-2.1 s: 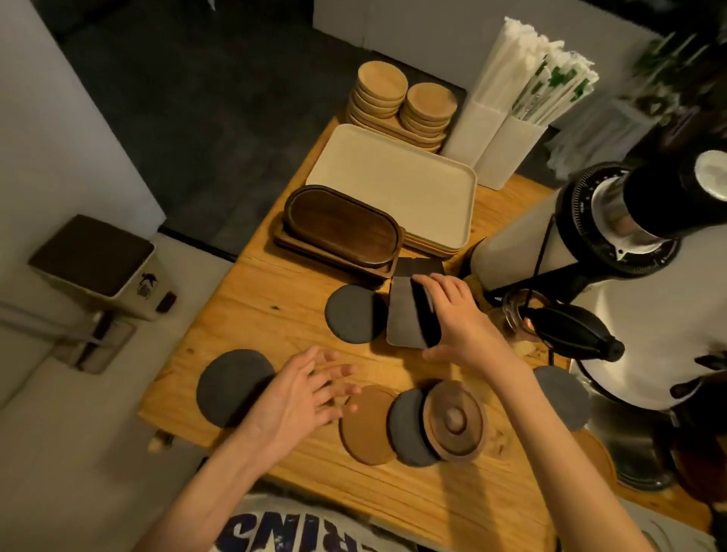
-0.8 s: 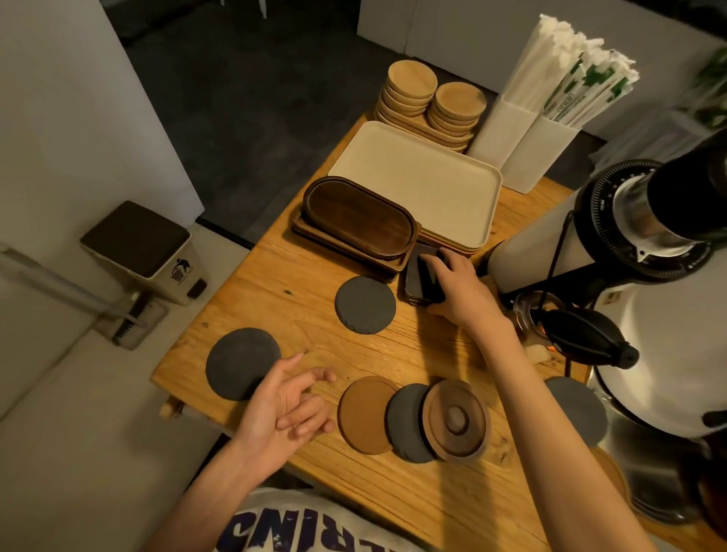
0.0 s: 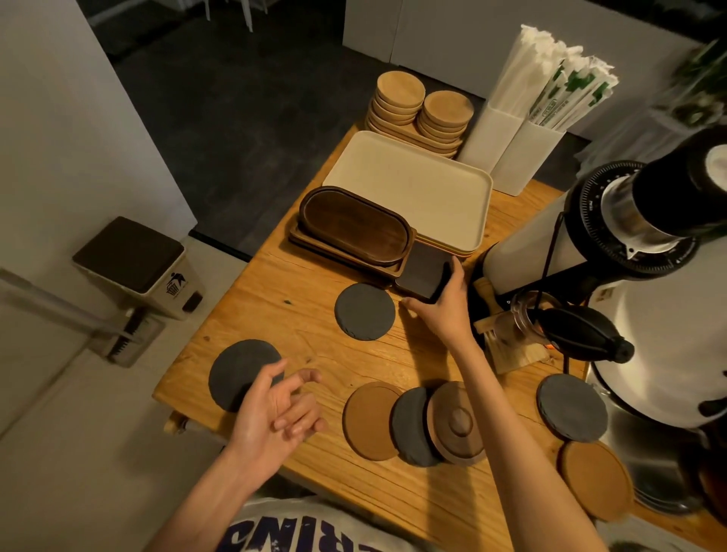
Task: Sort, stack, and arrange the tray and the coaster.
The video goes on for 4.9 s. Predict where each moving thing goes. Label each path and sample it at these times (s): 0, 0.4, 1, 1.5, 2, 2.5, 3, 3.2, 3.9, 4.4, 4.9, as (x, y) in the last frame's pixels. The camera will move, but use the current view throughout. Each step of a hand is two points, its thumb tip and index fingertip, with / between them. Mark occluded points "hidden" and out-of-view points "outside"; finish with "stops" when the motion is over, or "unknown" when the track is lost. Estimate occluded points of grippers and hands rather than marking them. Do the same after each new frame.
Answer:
round wooden coaster with carved rings: (457, 422) (457, 422) (457, 422) (480, 424) (477, 428) (519, 466) (604, 522) (609, 517) (611, 508) (582, 501) (362, 412)
dark reddish-brown wooden saucer: (713, 472) (713, 472) (713, 472) (713, 472) (713, 472) (713, 472) (713, 472) (713, 472) (726, 483) (602, 501) (386, 415)
left hand: (294, 359)/(322, 381) (304, 355)/(327, 377) (337, 369)/(351, 387) (380, 391)/(391, 409) (397, 404)/(408, 422) (456, 409)/(491, 445) (548, 441)/(587, 480) (544, 439)/(587, 479) (547, 438)/(582, 465) (529, 432)/(570, 461) (363, 370)/(402, 387)
right hand: (406, 297)/(456, 257) (414, 296)/(452, 264) (426, 340)/(438, 315) (433, 446)/(498, 396) (431, 446)/(487, 408) (451, 495)/(521, 457) (652, 519)/(709, 503) (712, 486)/outside (692, 465)/outside (571, 519)/(634, 470) (349, 453)/(405, 370)

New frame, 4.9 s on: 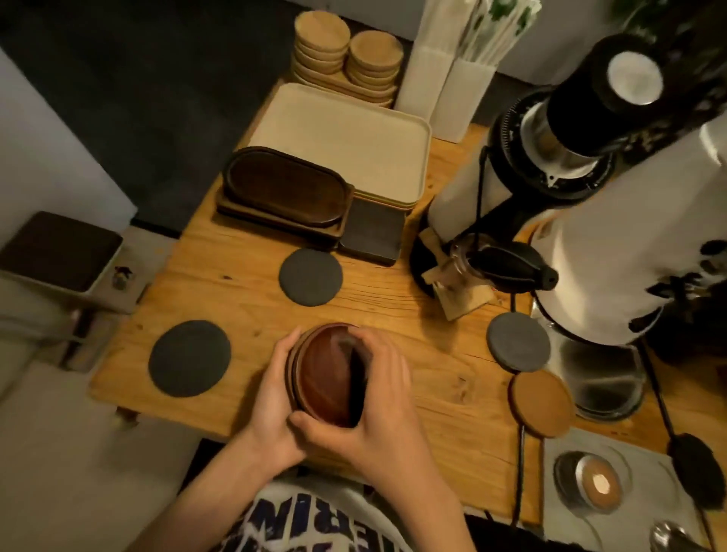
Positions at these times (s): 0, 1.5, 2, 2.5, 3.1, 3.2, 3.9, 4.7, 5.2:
dark reddish-brown wooden saucer: (332, 374) (224, 250) (232, 255) stops
round black slate coaster: (190, 357) (190, 357) (196, 357) (199, 352) (304, 271) (305, 270) (311, 274) stops
left hand: (304, 334)/(348, 345) (127, 314)/(155, 311) (134, 323)/(128, 346) (132, 329)/(140, 356) (147, 333)/(145, 359) (146, 333)/(144, 359) (151, 336)/(155, 356) (154, 336)/(152, 362) (157, 332)/(163, 352)
right hand: (291, 416)/(343, 327) (190, 269)/(249, 226) (154, 377)/(213, 318) (152, 385)/(203, 340) (270, 280)/(315, 271) (272, 281)/(318, 268) (277, 300)/(329, 265) (340, 384)/(410, 356) (330, 383)/(400, 357)

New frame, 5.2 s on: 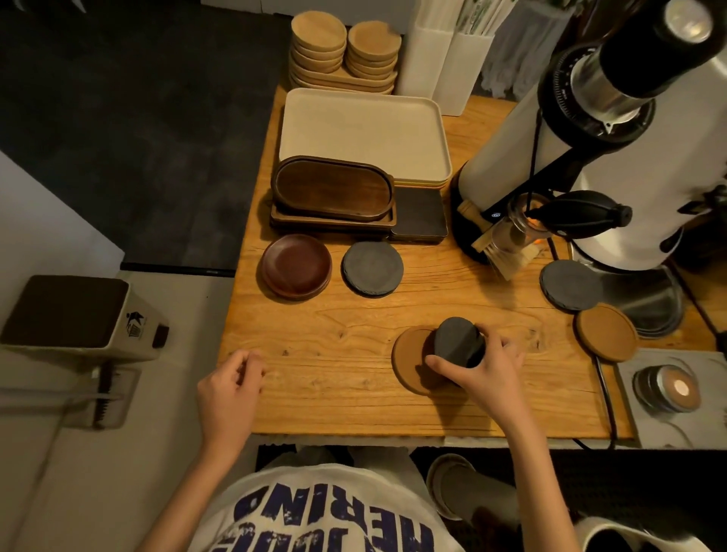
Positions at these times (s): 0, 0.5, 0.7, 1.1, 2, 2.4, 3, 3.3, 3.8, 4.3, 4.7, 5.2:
round black slate coaster: (459, 344) (441, 378) (461, 370) (473, 341) (443, 348) hidden hidden hidden hidden hidden hidden hidden
round black slate coaster: (570, 286) (570, 286) (570, 286) (564, 280) (477, 341) (386, 362) (353, 314) (367, 266) stops
left hand: (255, 354)/(268, 371) (431, 333)/(456, 333) (446, 323)/(467, 322) (458, 300)/(465, 293) (445, 305)/(462, 306) (379, 326)/(402, 319) (278, 322)/(306, 310) (237, 310)/(246, 292) (252, 292)/(253, 276) (264, 294)/(261, 275) (260, 296)/(260, 277) (258, 300)/(268, 287)
right hand: (426, 362)/(476, 323) (408, 413)/(441, 323) (471, 382)/(493, 300) (539, 291)/(582, 252) (459, 378)/(468, 298) (364, 418)/(374, 305) (329, 357)/(356, 270) (348, 292)/(386, 232) (345, 295)/(387, 228) (351, 297)/(390, 231) (365, 312)/(402, 254) (396, 392)/(442, 332)

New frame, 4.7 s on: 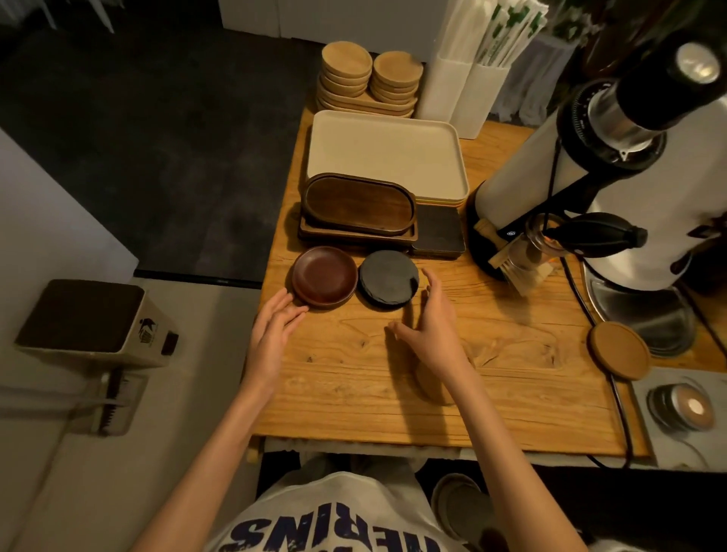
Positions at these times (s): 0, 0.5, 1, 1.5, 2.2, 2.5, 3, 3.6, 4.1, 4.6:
round tan cork coaster: (438, 378) (438, 378) (431, 367) (421, 357) (454, 365) (471, 361) (463, 369) hidden hidden hidden
round tan cork coaster: (619, 351) (619, 351) (619, 351) (619, 351) (605, 345) (602, 345) (554, 353) (468, 353) (450, 291) (443, 280)
left hand: (288, 304)/(287, 286) (286, 307)/(296, 295) (296, 311)/(311, 308) (397, 326)/(426, 329) (479, 325)/(500, 322) (502, 323)/(522, 320) (511, 334)/(537, 341) (441, 324)/(474, 332) (380, 338)/(404, 337) (388, 339)/(406, 338)
right hand: (387, 323)/(423, 268) (417, 401)/(462, 344) (412, 383)/(458, 337) (420, 383)/(466, 314) (590, 348)/(636, 311) (591, 351)/(633, 313) (553, 381)/(568, 302) (478, 393)/(483, 302) (437, 315)/(466, 269) (447, 311)/(475, 259)

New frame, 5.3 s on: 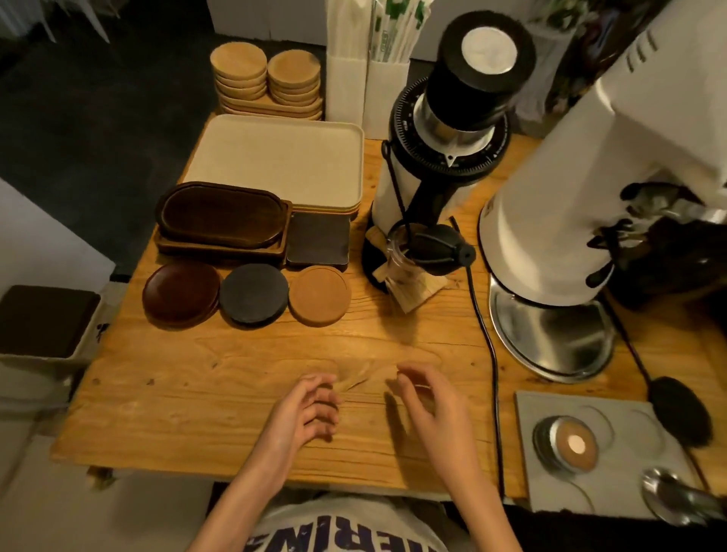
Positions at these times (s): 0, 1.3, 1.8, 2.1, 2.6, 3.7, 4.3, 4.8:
round metal coffee distributor with wooden top: (569, 444) (559, 443) (564, 443) (563, 445) (551, 446) (583, 426) stops
steel coffee tamper with wooden handle: (682, 501) (713, 499) (693, 435) (689, 430) (689, 431) (691, 433) (707, 434) (707, 434)
left hand: (321, 379)/(338, 381) (576, 473)/(571, 413) (580, 475)/(584, 411) (582, 483)/(582, 411) (581, 482)/(567, 417) (621, 465)/(598, 405) (578, 430)/(580, 422) (568, 428)/(579, 425)
right hand: (399, 384)/(395, 365) outside/(726, 479) outside/(701, 413) outside/(699, 399) (723, 389)/(698, 403) (724, 392)/(693, 405) (691, 390)/(711, 382) (659, 413)/(694, 375)

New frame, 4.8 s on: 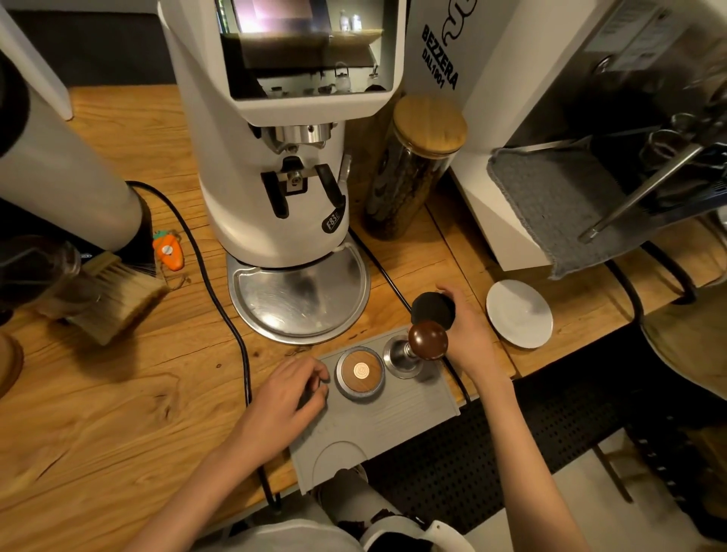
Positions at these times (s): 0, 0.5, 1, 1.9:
round black slate coaster: (433, 310) (456, 258) (235, 318) outside
left hand: (326, 390)/(329, 384) (310, 367)/(325, 362) (202, 382)/(222, 375) outside
right hand: (416, 331)/(436, 284) (431, 267)/(469, 221) (199, 360)/(220, 271) outside

